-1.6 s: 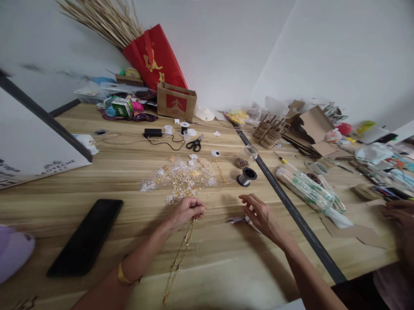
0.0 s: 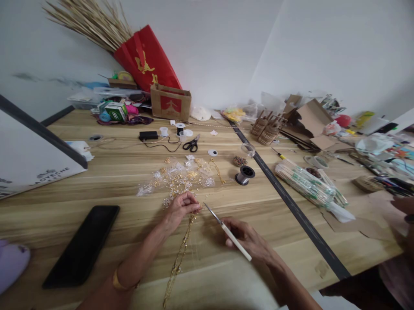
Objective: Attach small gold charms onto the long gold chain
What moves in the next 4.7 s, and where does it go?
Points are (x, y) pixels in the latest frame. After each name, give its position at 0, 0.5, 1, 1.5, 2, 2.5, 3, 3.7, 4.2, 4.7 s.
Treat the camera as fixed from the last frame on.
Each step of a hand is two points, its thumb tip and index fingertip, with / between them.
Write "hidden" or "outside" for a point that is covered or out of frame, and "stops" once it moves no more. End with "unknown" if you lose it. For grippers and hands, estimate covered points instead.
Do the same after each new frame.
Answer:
white-handled scissors: (228, 231) (220, 230) (218, 228) (220, 223) (221, 218) (219, 221) stops
right hand: (224, 244)/(218, 229) (217, 239)/(212, 228) (216, 237)/(212, 228) (217, 234)/(215, 215) (225, 223)/(220, 208) (222, 227)/(215, 214) stops

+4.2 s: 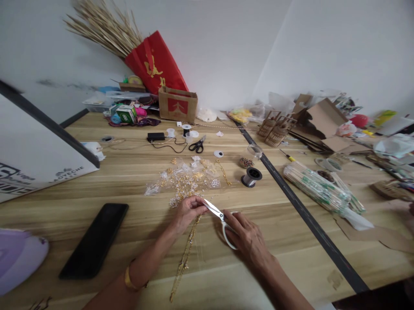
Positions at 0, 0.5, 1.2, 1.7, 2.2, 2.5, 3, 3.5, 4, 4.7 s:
white-handled scissors: (224, 222) (224, 223) (234, 225) (238, 228) (243, 236) stops
right hand: (228, 228)/(222, 213) (228, 229)/(222, 215) (237, 230)/(231, 218) (225, 223)/(221, 213) (203, 202)/(206, 208) (206, 205)/(207, 210) (210, 200)/(211, 204) (207, 206)/(206, 204) (208, 204)/(208, 204) (207, 205)/(209, 204)

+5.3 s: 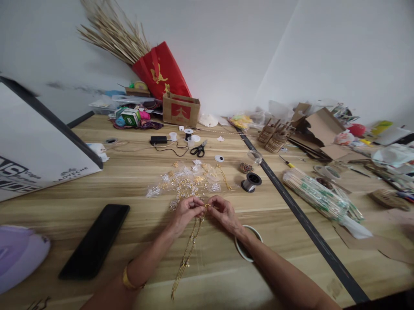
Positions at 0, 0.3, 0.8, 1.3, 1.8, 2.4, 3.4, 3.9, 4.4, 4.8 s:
left hand: (206, 208)/(203, 206) (206, 208)/(203, 205) (207, 208)/(204, 207) (206, 208)/(203, 205) (209, 211)/(207, 206) (206, 203)/(205, 208) (204, 197)/(201, 203) (210, 207)/(206, 207) stops

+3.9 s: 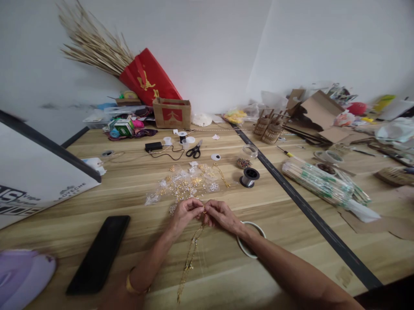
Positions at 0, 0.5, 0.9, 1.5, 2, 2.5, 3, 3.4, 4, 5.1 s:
long gold chain: (190, 253) (190, 253) (190, 254) (190, 253) (189, 254) (189, 254) (189, 254) (190, 251) (195, 245) (200, 227)
left hand: (207, 209)/(204, 209) (205, 210)/(203, 207) (205, 209)/(201, 208) (205, 206)/(204, 210) (205, 207)/(204, 212) (206, 208)/(203, 211) (207, 208)/(204, 212) (200, 201)/(200, 204) (210, 225)/(207, 227) (193, 247)/(193, 249)
right hand: (205, 206)/(204, 215) (206, 205)/(204, 211) (206, 205)/(205, 213) (206, 205)/(205, 213) (206, 205)/(206, 214) (206, 206)/(205, 213) (206, 205)/(205, 213) (208, 201)/(209, 208) (214, 195)/(214, 200) (216, 196)/(218, 198)

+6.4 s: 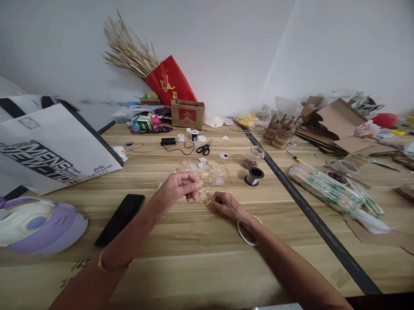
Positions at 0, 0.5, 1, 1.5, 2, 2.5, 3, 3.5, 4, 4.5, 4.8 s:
long gold chain: (203, 197) (204, 201) (207, 191) (207, 186) (212, 191) (216, 189) (214, 195) (211, 194) (207, 195) (207, 204) (207, 200)
left hand: (202, 186)/(197, 189) (214, 178)/(215, 176) (212, 176)/(214, 178) (207, 178)/(214, 173) (209, 179)/(211, 174) (217, 185)/(217, 184) (220, 189)/(220, 185) (217, 183)/(215, 184) (215, 180)/(213, 186) (216, 185)/(216, 187) (217, 187)/(216, 184)
right hand: (213, 204)/(213, 206) (212, 205)/(211, 207) (211, 192)/(212, 187) (211, 183)/(212, 183) (220, 177)/(227, 181) (221, 169)/(217, 170) (220, 172)/(216, 173) (217, 177)/(214, 175) (213, 184)/(214, 180) (216, 184)/(215, 186) (220, 180)/(219, 184)

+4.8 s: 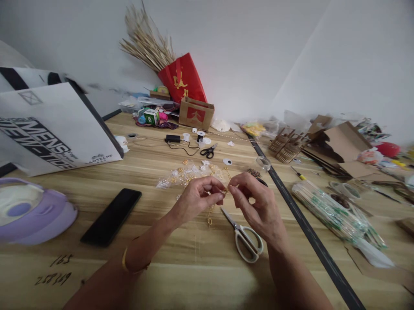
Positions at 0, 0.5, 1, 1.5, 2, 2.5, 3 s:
long gold chain: (215, 210) (227, 202) (236, 203) (239, 203) stops
left hand: (227, 197)/(225, 193) (232, 212)/(236, 207) (226, 201)/(241, 214) (225, 202)/(239, 216) (229, 220)/(236, 221) (229, 223)/(237, 220) (230, 224)/(235, 225)
right hand: (232, 190)/(230, 194) (242, 183)/(241, 187) (268, 164)/(265, 169) (275, 160)/(269, 163) (281, 160)/(278, 164) stops

